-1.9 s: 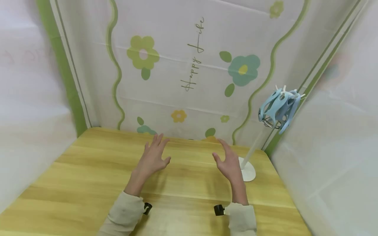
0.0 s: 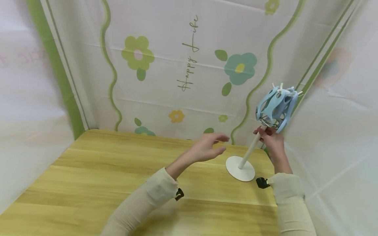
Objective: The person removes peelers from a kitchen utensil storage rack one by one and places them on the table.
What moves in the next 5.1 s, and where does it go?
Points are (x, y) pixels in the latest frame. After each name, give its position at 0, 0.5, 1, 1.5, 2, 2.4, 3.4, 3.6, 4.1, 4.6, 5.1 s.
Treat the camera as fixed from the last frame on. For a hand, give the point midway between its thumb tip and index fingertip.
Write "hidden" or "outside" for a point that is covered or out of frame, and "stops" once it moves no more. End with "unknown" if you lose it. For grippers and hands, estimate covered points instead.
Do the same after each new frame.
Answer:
light blue peeler: hidden hidden (275, 106) (275, 107) (275, 107) (268, 110) (241, 135) (238, 140) (230, 157) (226, 172) (223, 183)
left hand: (228, 144) (258, 127) (273, 105) (276, 108) (276, 110) (270, 111) (243, 136) (239, 141) (232, 157) (227, 172) (225, 183)

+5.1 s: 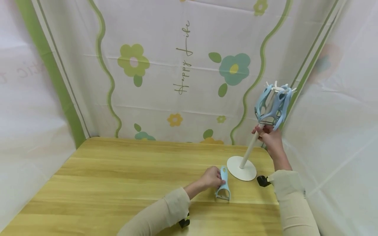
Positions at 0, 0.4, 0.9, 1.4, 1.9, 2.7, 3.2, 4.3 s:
left hand: (225, 184) (226, 189) (224, 191) (225, 191) (224, 190) (224, 169) (233, 156) (251, 114)

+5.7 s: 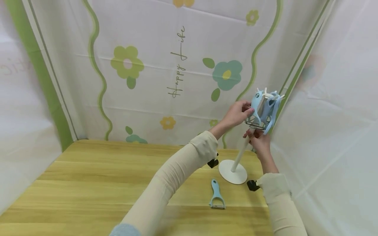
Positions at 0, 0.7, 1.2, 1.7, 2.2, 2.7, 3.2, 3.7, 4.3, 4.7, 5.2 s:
light blue peeler: (256, 109) (250, 105) (242, 115) (236, 130) (228, 143) (220, 155) (213, 167) (207, 176) (203, 186) (202, 189) (201, 190)
left hand: (255, 107) (251, 107) (244, 117) (238, 132) (230, 143) (221, 151) (214, 161) (208, 169) (203, 179) (201, 183) (200, 183)

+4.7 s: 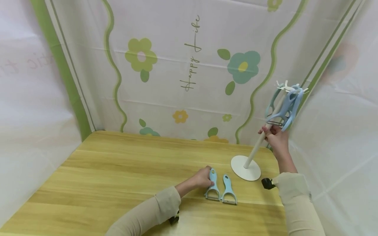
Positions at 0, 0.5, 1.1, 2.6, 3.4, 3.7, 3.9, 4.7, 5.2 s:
left hand: (213, 178) (211, 179) (206, 178) (226, 150) (261, 109) (266, 102) (269, 100) (273, 103) (272, 98)

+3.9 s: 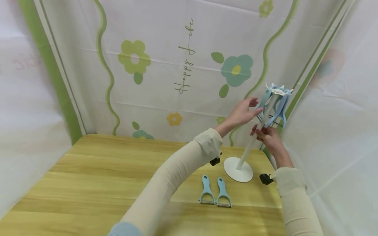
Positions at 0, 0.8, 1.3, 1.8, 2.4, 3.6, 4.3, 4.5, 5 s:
pale teal peeler: (263, 104) (263, 104) (263, 100) (260, 98) (255, 102) (233, 126) (215, 147) (211, 152) (203, 163)
left hand: (262, 103) (265, 105) (264, 101) (263, 101) (259, 105) (235, 130) (218, 151) (214, 156) (205, 166)

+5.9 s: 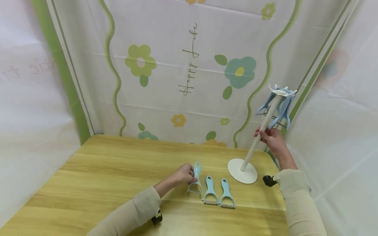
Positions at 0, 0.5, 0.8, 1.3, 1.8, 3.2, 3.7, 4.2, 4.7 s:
pale teal peeler: (196, 178) (194, 184) stops
left hand: (196, 181) (193, 189) (193, 191) (192, 191) (192, 188) (189, 186) (189, 183) (188, 183) (202, 168)

